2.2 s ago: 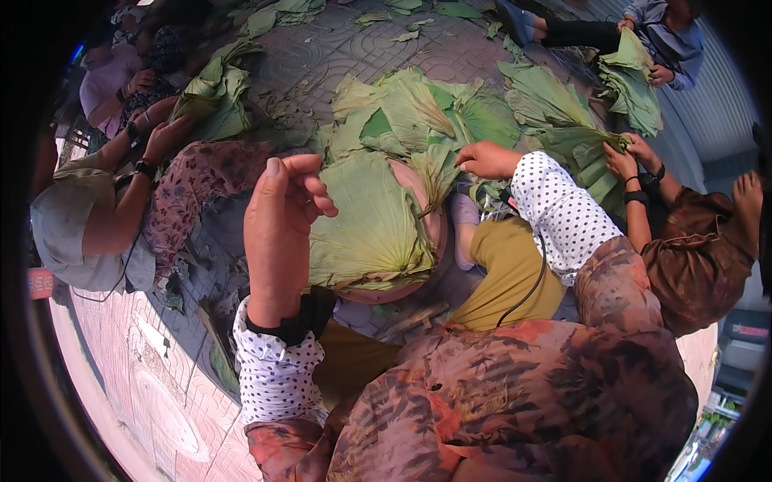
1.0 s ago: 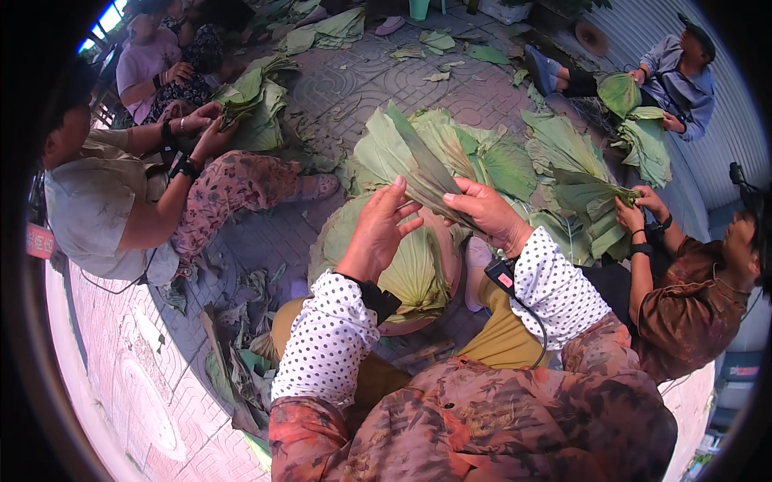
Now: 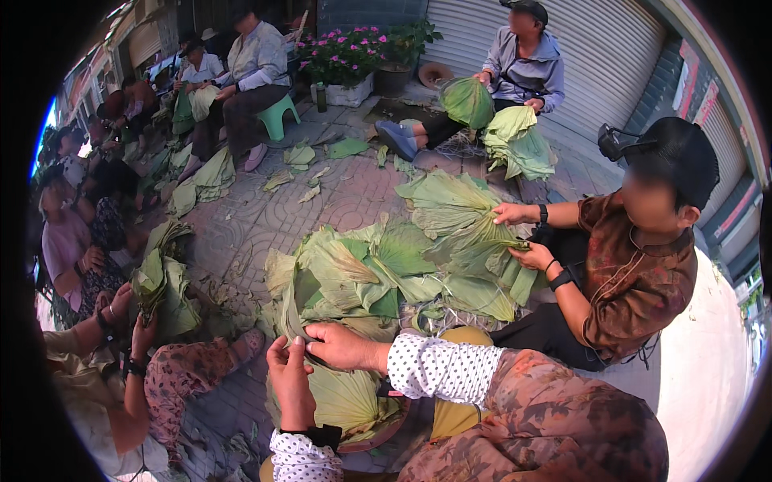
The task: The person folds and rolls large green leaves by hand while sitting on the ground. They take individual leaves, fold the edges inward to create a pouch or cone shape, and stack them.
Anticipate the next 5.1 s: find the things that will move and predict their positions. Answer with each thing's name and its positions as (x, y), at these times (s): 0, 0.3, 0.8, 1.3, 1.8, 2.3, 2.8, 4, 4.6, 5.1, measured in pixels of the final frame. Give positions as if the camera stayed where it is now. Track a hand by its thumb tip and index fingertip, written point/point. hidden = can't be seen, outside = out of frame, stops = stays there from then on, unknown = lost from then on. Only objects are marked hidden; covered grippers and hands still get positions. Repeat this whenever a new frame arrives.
green leaf with a large gray-brown patch: (291, 307) (279, 316) (276, 362) (282, 371) (273, 369) (273, 379) (282, 368) (281, 373) (277, 358) (283, 367)
left hand: (297, 340)/(289, 335) (283, 360)/(276, 352) (265, 388)/(266, 377) (274, 389)/(265, 373) (252, 391)/(251, 378) (257, 396)/(257, 384) (240, 396)/(248, 383) (234, 402)/(240, 388) (229, 385)/(241, 363) (235, 390)/(246, 372)
right hand: (307, 347)/(303, 346) (301, 357)/(294, 356) (304, 364)/(293, 358) (294, 357)/(287, 359) (301, 376)/(288, 369) (298, 356)/(288, 366) (312, 334)/(300, 335) (313, 338)/(298, 338) (312, 323)/(295, 331) (306, 368)/(295, 363)

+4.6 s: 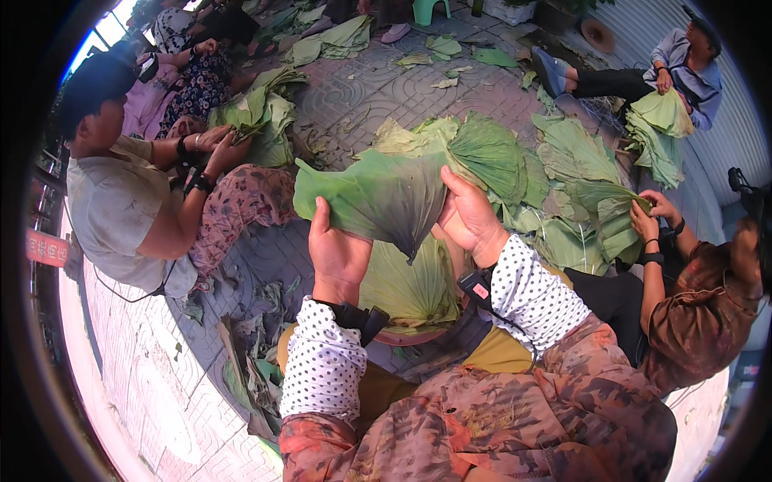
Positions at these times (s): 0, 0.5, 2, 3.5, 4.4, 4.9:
green leaf with a large gray-brown patch: (380, 196) (372, 227) (395, 263) (403, 318) stops
pale green veined leaf: hidden hidden hidden (520, 179) (344, 201) (390, 212)
left hand: (320, 197)/(346, 178) (320, 210)/(341, 196) (298, 208)/(319, 201) (351, 170)/(374, 170) (334, 205)/(343, 190) (377, 224)/(382, 212)
right hand: (448, 165)/(424, 167) (419, 208)/(407, 201) (408, 307)/(404, 301) (495, 207)/(498, 207) (428, 199)/(404, 210) (423, 181)/(407, 178)

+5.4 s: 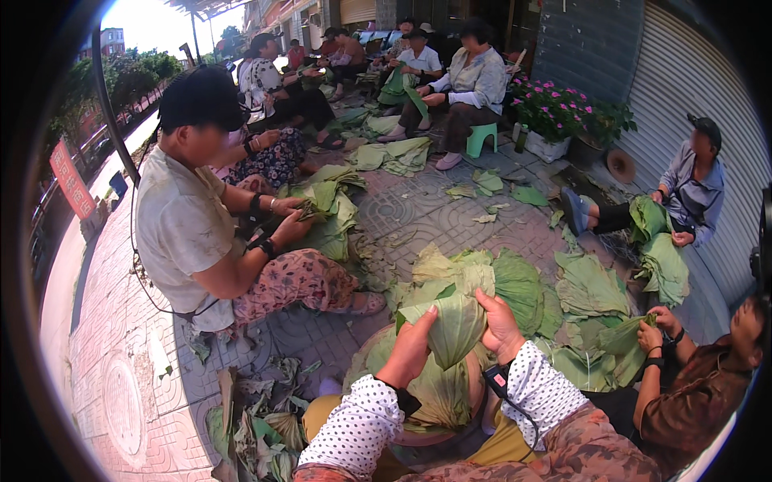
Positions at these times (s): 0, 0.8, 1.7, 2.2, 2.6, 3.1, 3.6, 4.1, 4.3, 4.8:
pale green veined leaf: (451, 323) (441, 318) (439, 317) (438, 321) (412, 308) (412, 314) (401, 298) (405, 302) (406, 311) (410, 358)
left hand: (433, 310)/(444, 310) (407, 306)/(421, 307) (401, 305)/(416, 304) (398, 308)/(413, 308) (380, 293)/(394, 290) (396, 304)/(411, 300) (381, 291)/(390, 287) (380, 297)/(386, 296) (377, 305)/(381, 301) (367, 344)/(357, 336)
right hand: (480, 288)/(467, 287) (488, 282)/(486, 284) (494, 285)/(493, 281) (495, 284)/(491, 286) (497, 280)/(492, 280) (432, 345)/(427, 310) (454, 320)/(437, 301) (463, 317)/(450, 302) (465, 326)/(449, 312) (444, 395)/(441, 390)

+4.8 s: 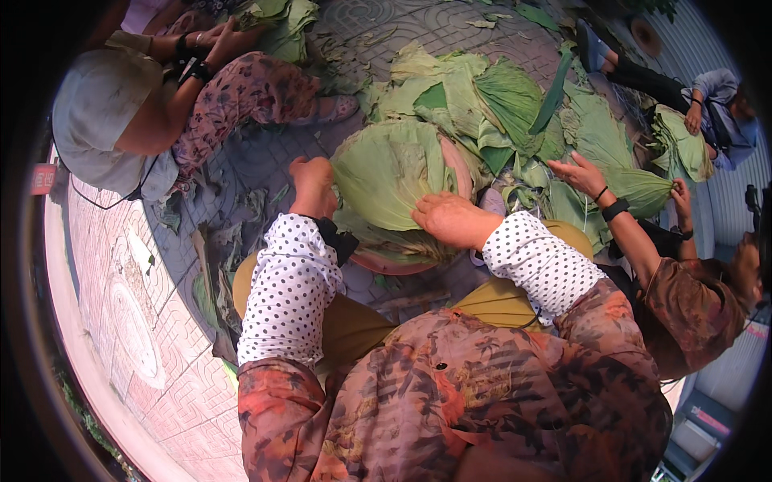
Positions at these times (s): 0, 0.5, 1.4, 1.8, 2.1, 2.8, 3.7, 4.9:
pale green veined leaf: (386, 172) (399, 181) (411, 175) stops
broad fan-shaped green leaf: hidden hidden hidden (486, 82) (489, 91) (470, 91) (477, 105) (444, 86)
left hand: (324, 160)/(311, 152) (351, 127)/(340, 119) (423, 81)/(427, 80) (422, 67)/(427, 67) (421, 71)/(426, 71) (416, 82)/(423, 81) (439, 111)/(467, 138) (368, 68)/(396, 64)
right hand: (432, 225)/(427, 218) (434, 246)/(425, 226) (485, 127)/(494, 114) (487, 115)/(488, 110) (496, 131)/(501, 123) (478, 133)/(472, 128) (515, 90)/(501, 67) (540, 56)/(523, 53)

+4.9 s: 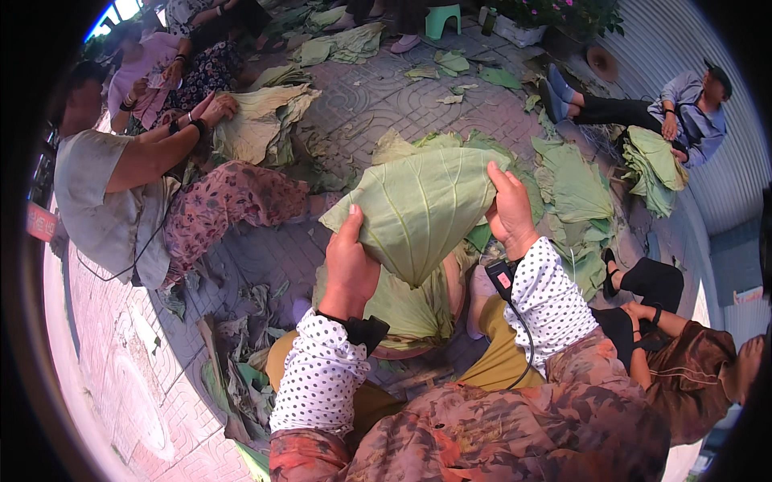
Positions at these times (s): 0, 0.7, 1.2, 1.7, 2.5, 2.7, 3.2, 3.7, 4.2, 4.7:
broad fan-shaped green leaf: (419, 205) (385, 233) (378, 231) (370, 229) (390, 286) (388, 287) (384, 283) (396, 271) stops
left hand: (356, 205)/(377, 196) (325, 220)/(351, 202) (307, 222)/(329, 204) (299, 215)/(312, 203) (280, 233)/(281, 230) (278, 232)/(279, 228) (256, 240)/(259, 237) (258, 235)/(261, 233) (265, 227)/(269, 224) (285, 205)/(290, 201)
right hand: (495, 162)/(481, 162) (438, 210)/(409, 220) (428, 218)/(417, 214) (410, 226)/(403, 215) (425, 310)/(425, 301) (436, 312)/(426, 291) (396, 328)/(384, 315) (366, 323)/(358, 312) (373, 322)/(363, 316) (475, 232)/(477, 220)

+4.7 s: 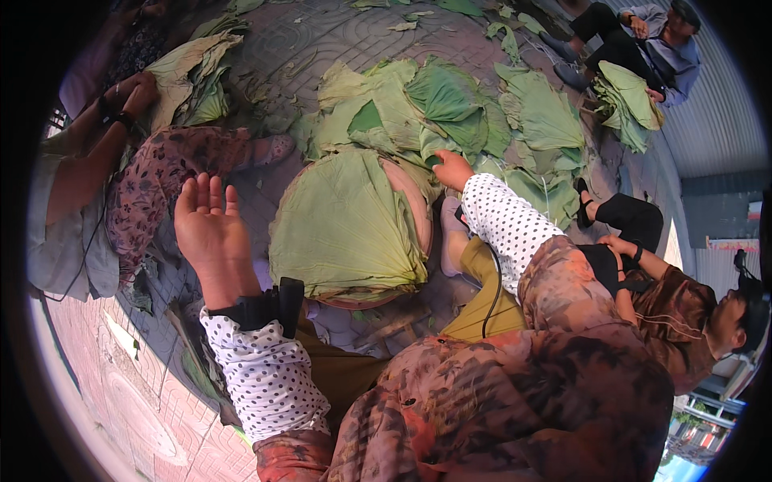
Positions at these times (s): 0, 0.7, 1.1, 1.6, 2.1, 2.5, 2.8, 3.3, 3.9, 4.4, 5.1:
triangular green leaf with a brown edge: (444, 94) (444, 94) (444, 87) (432, 114) (368, 217) (319, 183) (314, 171) (314, 176) (323, 168) (321, 147) (330, 132)
left hand: (185, 186)/(193, 178) (231, 133)/(239, 132) (242, 123)/(249, 120) (259, 139)/(264, 128) (339, 188)/(342, 179) (241, 167)/(251, 159) (227, 170)/(237, 163) (216, 163)/(223, 156) (225, 169)/(220, 163) (225, 171)/(211, 166) (247, 170)/(242, 161)
right hand: (432, 165)/(433, 151) (418, 131)/(422, 116) (423, 119)/(425, 107) (448, 71)/(445, 48) (378, 195)/(358, 170) (391, 156)/(394, 149) (423, 134)/(425, 130) (440, 98)/(439, 97) (450, 92)/(445, 87) (453, 87)/(445, 83) unknown

